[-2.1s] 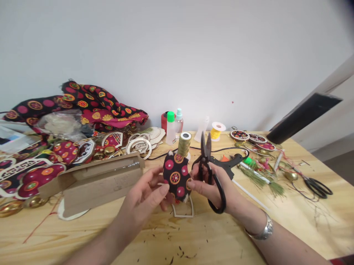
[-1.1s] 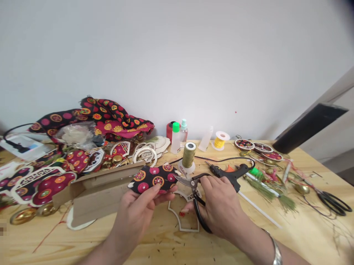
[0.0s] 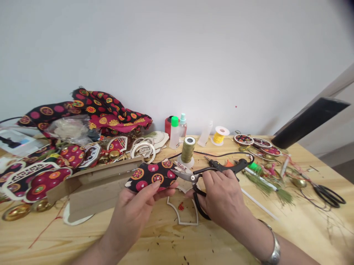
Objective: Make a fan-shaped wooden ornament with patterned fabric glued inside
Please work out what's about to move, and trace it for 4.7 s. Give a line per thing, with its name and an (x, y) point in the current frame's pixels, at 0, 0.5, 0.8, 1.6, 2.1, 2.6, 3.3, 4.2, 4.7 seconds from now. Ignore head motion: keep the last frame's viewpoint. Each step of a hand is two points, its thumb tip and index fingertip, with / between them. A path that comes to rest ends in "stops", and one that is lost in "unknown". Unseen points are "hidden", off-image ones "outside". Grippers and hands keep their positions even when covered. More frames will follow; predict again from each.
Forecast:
fan-shaped black patterned fabric piece: (152, 177) (151, 176) (152, 175) (179, 219) (167, 219) (162, 200) (165, 191) (165, 194) (160, 191)
large black-handled scissors: (199, 181) (199, 181) (202, 177) (223, 207) (225, 214) (212, 212) (208, 202) (210, 202) (206, 207)
left hand: (163, 180)/(167, 178) (160, 181)/(164, 177) (159, 179)/(164, 175) (183, 221)/(187, 218) (179, 220)/(181, 213) (173, 202)/(172, 199) (173, 194)/(175, 189) (172, 197)/(174, 192) (171, 193)/(172, 189)
right hand: (190, 184)/(204, 185) (191, 184)/(206, 186) (192, 181)/(206, 186) (198, 212)/(206, 210) (205, 212)/(208, 212) (199, 216)/(214, 217) (201, 203)/(215, 209) (204, 202)/(217, 209) (197, 210)/(212, 215)

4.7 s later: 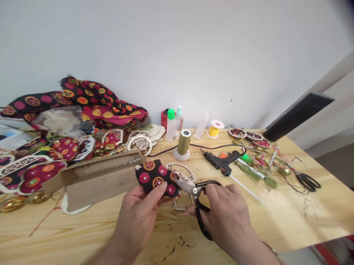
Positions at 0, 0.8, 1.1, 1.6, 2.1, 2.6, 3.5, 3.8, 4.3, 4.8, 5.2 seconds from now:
fan-shaped black patterned fabric piece: (158, 180) (161, 185) (160, 185) (160, 185) (163, 185) (167, 189) (166, 191) (166, 187) (160, 182) (158, 181) (157, 181)
large black-handled scissors: (200, 194) (200, 192) (198, 191) (198, 191) (209, 193) (204, 190) (204, 187) (210, 186) (209, 197) (203, 192) (203, 191)
left hand: (168, 182)/(169, 178) (169, 184)/(169, 182) (168, 186)/(167, 188) (167, 184)/(164, 172) (170, 181)/(168, 175) (174, 186)/(174, 183) (173, 189)/(174, 189) (172, 184)/(171, 177) (165, 179)/(163, 168) (162, 179)/(159, 167) (162, 179)/(156, 165)
right hand: (192, 196)/(205, 200) (194, 192)/(205, 199) (192, 190)/(203, 198) (192, 191)/(202, 199) (193, 194)/(207, 208) (194, 193)/(208, 194) (196, 187)/(212, 192) (199, 191)/(217, 199) (199, 199)/(212, 198) (192, 195)/(208, 197) (192, 194)/(208, 196)

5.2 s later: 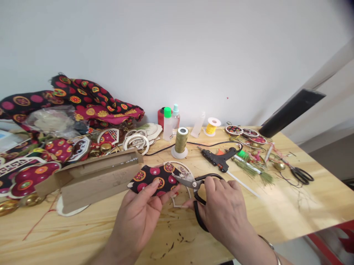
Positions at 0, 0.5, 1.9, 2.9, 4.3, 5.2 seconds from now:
fan-shaped black patterned fabric piece: (154, 179) (152, 179) (152, 180) (184, 226) (177, 222) (177, 223)
large black-handled scissors: (200, 188) (199, 187) (200, 186) (208, 179) (206, 194) (205, 195)
left hand: (159, 177)/(153, 163) (157, 178)/(150, 163) (159, 178)/(152, 167) (189, 218)/(197, 204) (183, 200)/(189, 193) (184, 199)/(189, 191)
right hand: (190, 191)/(206, 193) (188, 190)/(204, 192) (190, 187)/(206, 192) (187, 190)/(201, 187) (195, 201)/(212, 196) (197, 199)/(213, 198)

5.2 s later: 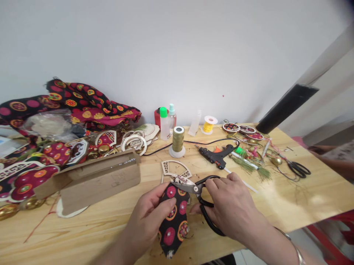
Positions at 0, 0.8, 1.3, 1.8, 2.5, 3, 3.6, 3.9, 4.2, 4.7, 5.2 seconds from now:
fan-shaped black patterned fabric piece: (174, 220) (173, 219) (171, 219) (173, 217) (173, 218) (172, 220) (171, 215) (169, 203) (167, 192) (160, 180) (137, 181)
large black-handled scissors: (202, 192) (200, 191) (199, 191) (198, 193) (200, 190) (199, 189) (213, 185) (253, 171) (280, 171) (276, 172) (271, 175)
left hand: (180, 196)/(186, 189) (180, 196)/(184, 186) (178, 196)/(182, 186) (180, 196)/(184, 184) (180, 196)/(183, 186) (179, 195)/(184, 185) (178, 195)/(179, 185) (172, 187)/(172, 178) (166, 184)/(168, 173) (159, 176)/(159, 167) (133, 174)/(131, 163)
right hand: (194, 196)/(210, 195) (195, 194)/(208, 194) (192, 193)/(207, 194) (193, 196)/(205, 198) (192, 195)/(207, 192) (192, 190)/(208, 190) (207, 189)/(223, 190) (246, 173)/(260, 178) (267, 169)/(282, 181) unknown

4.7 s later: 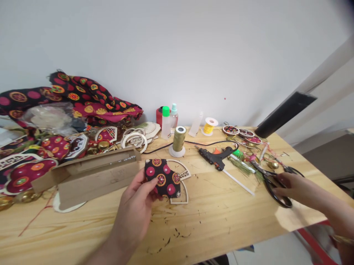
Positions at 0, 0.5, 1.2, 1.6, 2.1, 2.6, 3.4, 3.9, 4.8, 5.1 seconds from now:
fan-shaped black patterned fabric piece: (162, 178) (142, 177) (137, 163) (138, 171) (137, 170) (138, 171) (195, 241) stops
wooden fan frame with lattice ends: (177, 169) (175, 170) (179, 172) (177, 230) (188, 223) (181, 225) (180, 195) (195, 169) (183, 183) (183, 177)
plain thin wooden fan frame: (177, 191) (177, 191) (177, 191) (177, 187) (201, 188) (187, 190) (179, 179) (157, 165) (159, 167) (159, 171)
left hand: (160, 175)/(160, 166) (135, 171)/(134, 160) (135, 159)/(136, 150) (133, 165)/(134, 151) (130, 166)/(132, 151) (135, 166)/(136, 152) (167, 175)/(166, 163) (151, 164)/(147, 164) (153, 165)/(151, 165) (153, 163)/(151, 163)

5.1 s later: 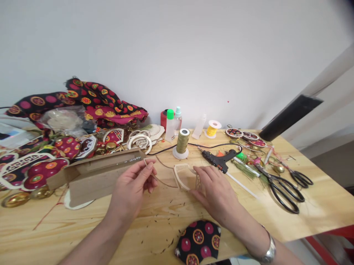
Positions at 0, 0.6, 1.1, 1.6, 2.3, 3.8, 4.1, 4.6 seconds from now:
fan-shaped black patterned fabric piece: (199, 241) (199, 241) (199, 241) (196, 244) (195, 215) (174, 179) (176, 179) (178, 185)
wooden fan frame with lattice ends: (187, 178) (189, 176) (172, 179) (174, 180) (172, 183) (170, 166) stops
plain thin wooden fan frame: (163, 172) (170, 165) (170, 175) (172, 172) (164, 159) stops
left hand: (158, 164)/(156, 164) (163, 170)/(160, 163) (164, 170)/(163, 170) (163, 173)/(162, 167) (166, 171)/(165, 176) (169, 177)/(173, 172) (170, 176)/(172, 171) (172, 179)/(174, 181)
right hand: (194, 187)/(193, 169) (192, 186)/(196, 168) (186, 214)/(188, 191) (203, 264)/(193, 230) (198, 241)/(188, 203) (181, 182)/(180, 163) (186, 172)/(187, 177) (191, 168)/(193, 179)

